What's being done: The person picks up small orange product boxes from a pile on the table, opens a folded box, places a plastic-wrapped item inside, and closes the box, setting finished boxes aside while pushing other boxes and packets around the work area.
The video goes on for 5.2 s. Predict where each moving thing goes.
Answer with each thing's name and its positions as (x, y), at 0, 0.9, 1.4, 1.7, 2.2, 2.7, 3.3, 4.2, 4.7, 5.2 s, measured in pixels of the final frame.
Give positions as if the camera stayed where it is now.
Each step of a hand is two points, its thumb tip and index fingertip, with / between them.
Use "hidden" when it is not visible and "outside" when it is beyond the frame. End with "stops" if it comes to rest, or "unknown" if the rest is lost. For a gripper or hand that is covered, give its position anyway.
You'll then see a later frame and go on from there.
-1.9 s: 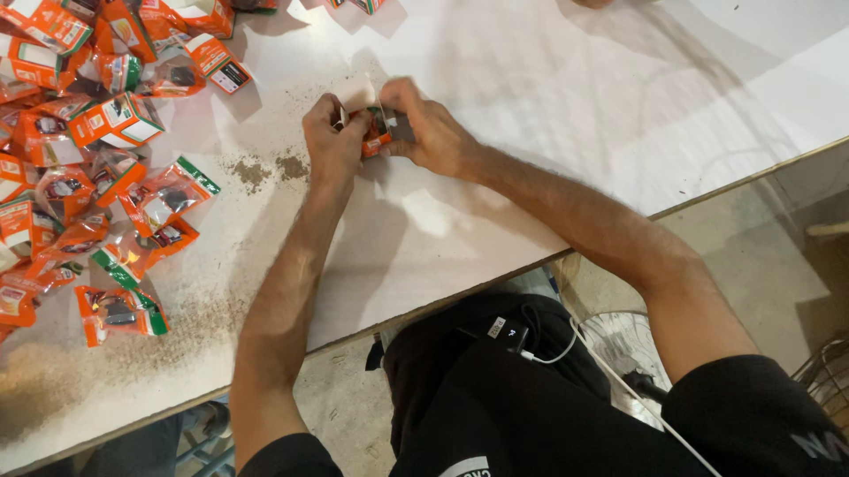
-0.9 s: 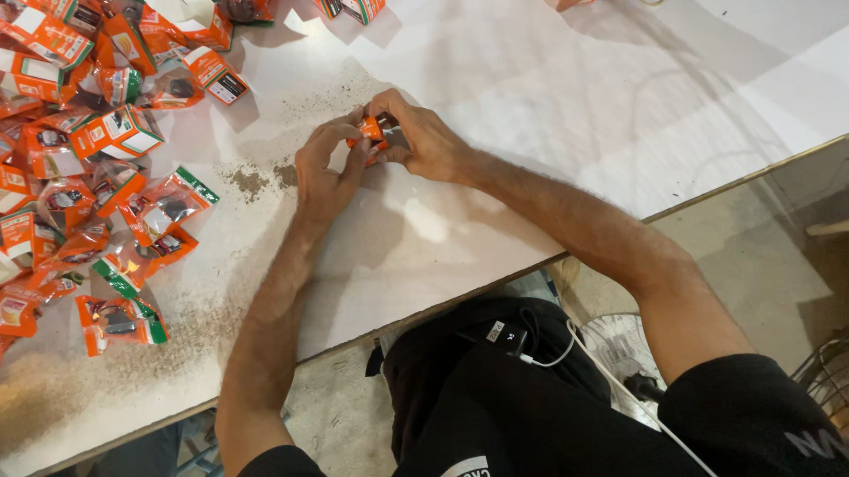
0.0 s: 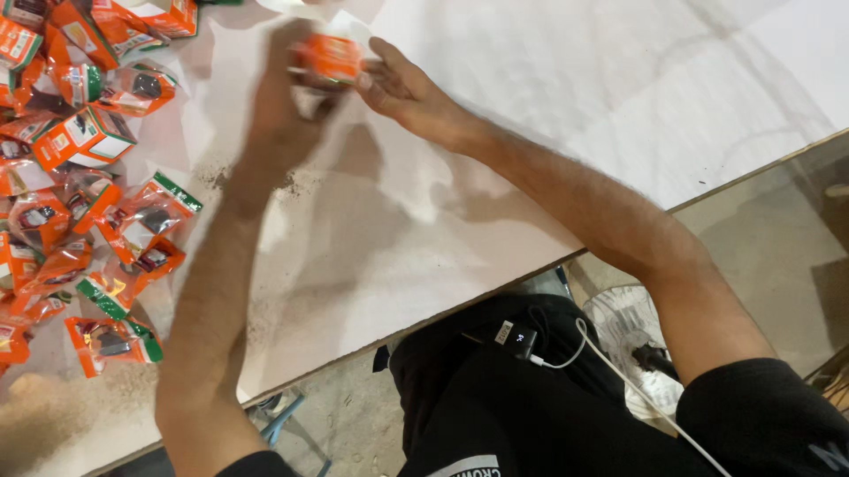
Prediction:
small orange product box: (330, 60) (366, 112) (366, 114) (365, 114) (355, 124) (349, 118) (363, 124) outside hidden hidden
orange and green plastic packet: hidden (289, 110) (353, 112) (346, 112) (351, 118) hidden hidden hidden hidden hidden
left hand: (336, 95)/(307, 31) (298, 123)/(282, 119) (355, 116)/(353, 104) (355, 115)/(327, 84) (322, 107)/(345, 105) (346, 104)/(345, 103) (355, 132)/(357, 117) (333, 160)/(308, 127) outside outside
right hand: (363, 82)/(356, 49) (368, 147)/(361, 97) (370, 147)/(356, 106) (369, 149)/(358, 105) (380, 143)/(355, 105) (382, 141)/(358, 97) (371, 144)/(377, 98) (343, 18)/outside unknown

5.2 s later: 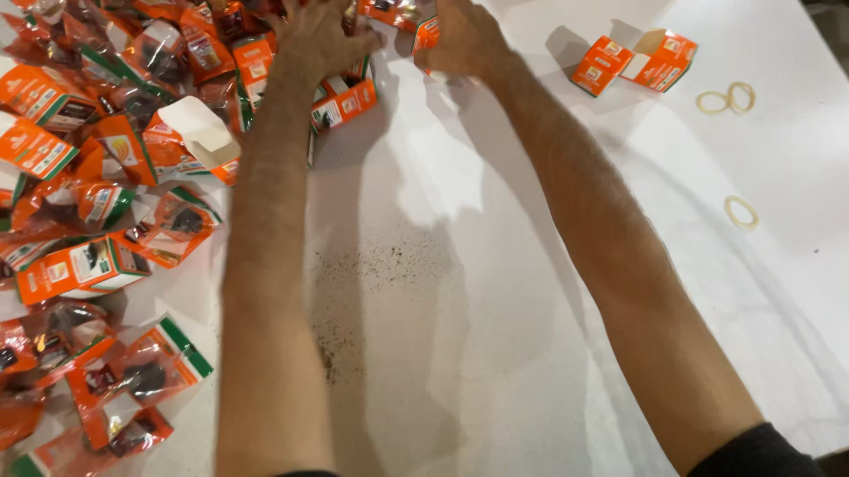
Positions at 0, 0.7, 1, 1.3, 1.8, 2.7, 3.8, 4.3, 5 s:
small orange product box: (428, 40) (435, 240) (481, 256) (482, 315) (487, 399) (459, 389) (479, 421) (475, 406) (632, 297)
small orange product box: hidden (209, 423) (209, 423) (209, 423) (209, 423) (209, 423) (209, 423) (209, 423) (450, 348)
orange and green plastic packet: hidden (326, 231) (337, 233) (386, 249) (439, 339) (412, 302) hidden hidden hidden
left hand: (385, 43)/outside (293, 199)/(286, 168) (349, 213)/(335, 183) (375, 258)/(390, 234) (432, 338)/(450, 328) (417, 295)/(423, 277) (433, 340)/(433, 323) (426, 341)/(439, 335) (409, 318)/(440, 303)
right hand: (418, 66)/(425, 0) (412, 223)/(402, 159) (484, 240)/(479, 181) (462, 302)/(464, 256) (433, 356)/(437, 311) (436, 348)/(438, 300) (435, 351)/(459, 301) (437, 347)/(447, 310) (424, 336)/(423, 264)

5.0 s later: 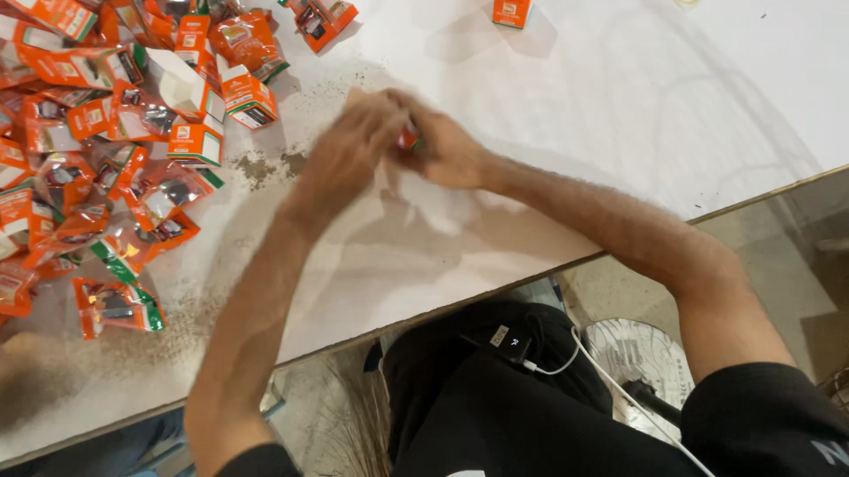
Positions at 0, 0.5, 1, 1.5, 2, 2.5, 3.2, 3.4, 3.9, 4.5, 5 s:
small orange product box: (402, 130) (430, 97) (423, 128) (413, 124) (398, 131) (404, 132) (409, 135) (402, 134) outside stops
small orange product box: (248, 98) (248, 98) (248, 98) (248, 98) (248, 98) (248, 98) (248, 98) (248, 98) (277, 86) (397, 124) (406, 127)
orange and green plastic packet: (320, 20) (352, 65) (404, 122) (396, 122) (392, 123) hidden hidden hidden hidden hidden hidden
orange and green plastic packet: (248, 44) (248, 44) (248, 44) (248, 44) (248, 44) (248, 44) (248, 44) (248, 44) (248, 44) (290, 61) (385, 120)
left hand: (380, 139)/(401, 114) (340, 70)/(344, 46) (402, 144)/(405, 111) (404, 116)/(388, 101) (387, 136)/(392, 123) (396, 123)/(393, 110) (404, 156)/(402, 145) (383, 158)/(381, 133) (302, 101)/(259, 77) (308, 93)/(289, 64) (400, 142)/(383, 107)
right hand: (396, 157)/(388, 93) (425, 132)/(426, 81) (413, 160)/(409, 114) (407, 160)/(411, 115) (419, 154)/(397, 110) (422, 153)/(414, 104) (421, 158)/(409, 117) (417, 144)/(399, 110) (393, 147)/(388, 96) (407, 154)/(398, 102) (407, 160)/(401, 116)

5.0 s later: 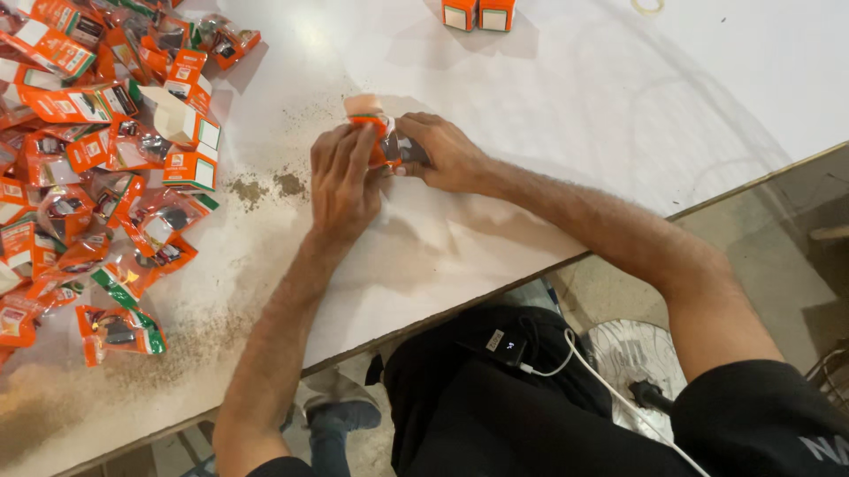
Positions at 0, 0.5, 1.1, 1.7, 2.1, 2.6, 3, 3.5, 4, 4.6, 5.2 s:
small orange product box: (391, 143) (394, 143) (393, 146) (379, 151) (378, 151) (386, 150) (390, 156) (437, 48) (456, 29) stops
small orange product box: (190, 170) (190, 170) (190, 170) (190, 170) (190, 170) (190, 170) (190, 170) (194, 165) (371, 148) (394, 164) (381, 165)
orange and green plastic packet: (170, 219) (170, 219) (170, 219) (170, 219) (170, 219) (170, 219) (170, 219) (170, 219) (185, 202) (368, 158) (364, 162)
left hand: (388, 158)/(370, 126) (381, 147)/(380, 134) (388, 148)/(389, 151) (381, 140)/(380, 133) (373, 143)/(373, 124) (383, 163)/(380, 150) (383, 161)/(381, 146) (238, 165)/(178, 149) (217, 213)/(185, 176) (356, 168)/(347, 156) (365, 158)/(355, 146)
right hand: (397, 174)/(388, 133) (395, 172)/(385, 112) (395, 174)/(389, 120) (400, 173)/(383, 126) (406, 170)/(385, 140) (394, 171)/(397, 130) (404, 171)/(389, 145) (406, 129)/(400, 85) (382, 176)/(373, 123) (394, 179)/(362, 137) (396, 173)/(371, 130)

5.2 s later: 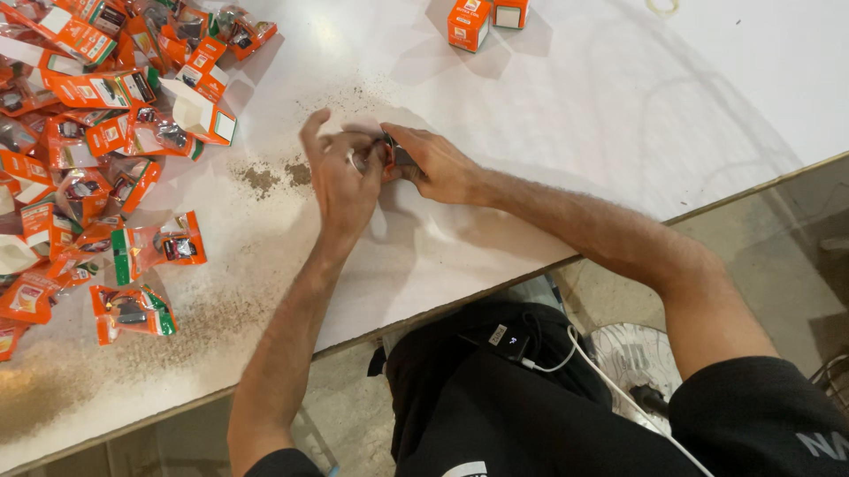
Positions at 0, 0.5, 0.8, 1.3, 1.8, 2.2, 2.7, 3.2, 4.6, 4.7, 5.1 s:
small orange product box: (390, 158) (379, 161) (377, 163) (380, 159) (390, 153) (389, 159) (444, 35) stops
small orange product box: (202, 114) (202, 114) (202, 114) (202, 114) (202, 114) (202, 114) (197, 113) (378, 108) (383, 137) (385, 137) (377, 140)
orange and green plastic packet: (247, 33) (247, 33) (247, 33) (247, 33) (247, 33) (247, 33) (247, 33) (264, 31) (374, 134) stops
left hand: (374, 150)/(365, 139) (367, 143)/(361, 146) (364, 153)/(372, 139) (361, 147)/(368, 144) (378, 165)/(379, 140) (385, 178)/(384, 170) (238, 129)/(215, 92) (267, 40)/(265, 11) (384, 133)/(361, 108) (388, 131)/(383, 115) (362, 147)/(378, 129)
right hand: (404, 167)/(382, 124) (400, 174)/(377, 123) (404, 178)/(374, 141) (400, 178)/(378, 142) (400, 172)/(392, 137) (406, 177)/(392, 146) (391, 152)/(380, 87) (386, 151)/(383, 90) (392, 171)/(383, 131) (390, 170)/(386, 111) (408, 165)/(378, 134)

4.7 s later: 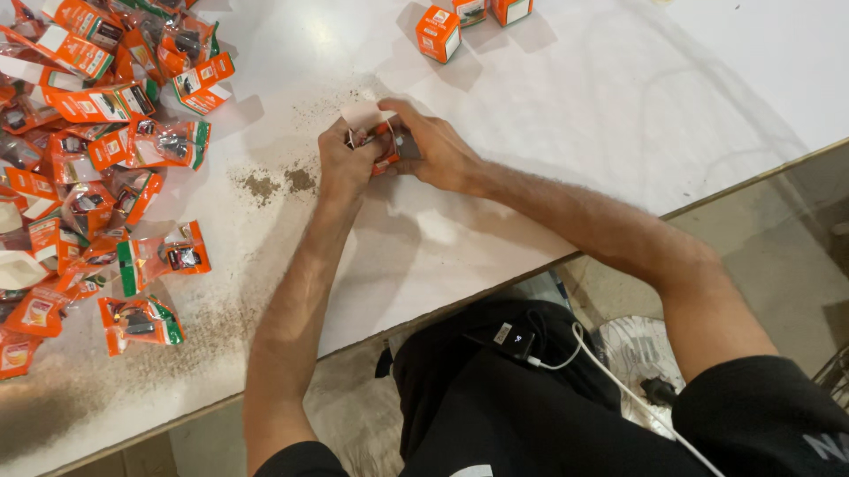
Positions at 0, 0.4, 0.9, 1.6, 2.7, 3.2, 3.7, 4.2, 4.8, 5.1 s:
small orange product box: (382, 139) (375, 142) (388, 146) (392, 143) (448, 26) stops
small orange product box: (203, 83) (203, 83) (203, 83) (203, 83) (349, 130) (373, 145) (391, 142) (375, 143) (365, 141) (379, 145)
orange and green plastic packet: (170, 143) (170, 143) (170, 143) (170, 143) (170, 143) (237, 143) (370, 142) (370, 148) hidden hidden
left hand: (385, 132)/(380, 116) (360, 150)/(376, 131) (369, 141)/(369, 122) (382, 163)/(379, 153) (337, 116)/(338, 108) (242, 155)/(249, 135) (372, 164)/(372, 131) (369, 138)/(351, 124) (367, 138)/(369, 123) (378, 162)/(373, 137)
right hand: (389, 172)/(382, 113) (407, 165)/(376, 136) (391, 166)/(392, 121) (389, 167)/(393, 122) (377, 158)/(372, 85) (387, 169)/(373, 129) (393, 173)/(377, 131) (394, 169)/(384, 113) (395, 166)/(371, 126) (397, 161)/(390, 125)

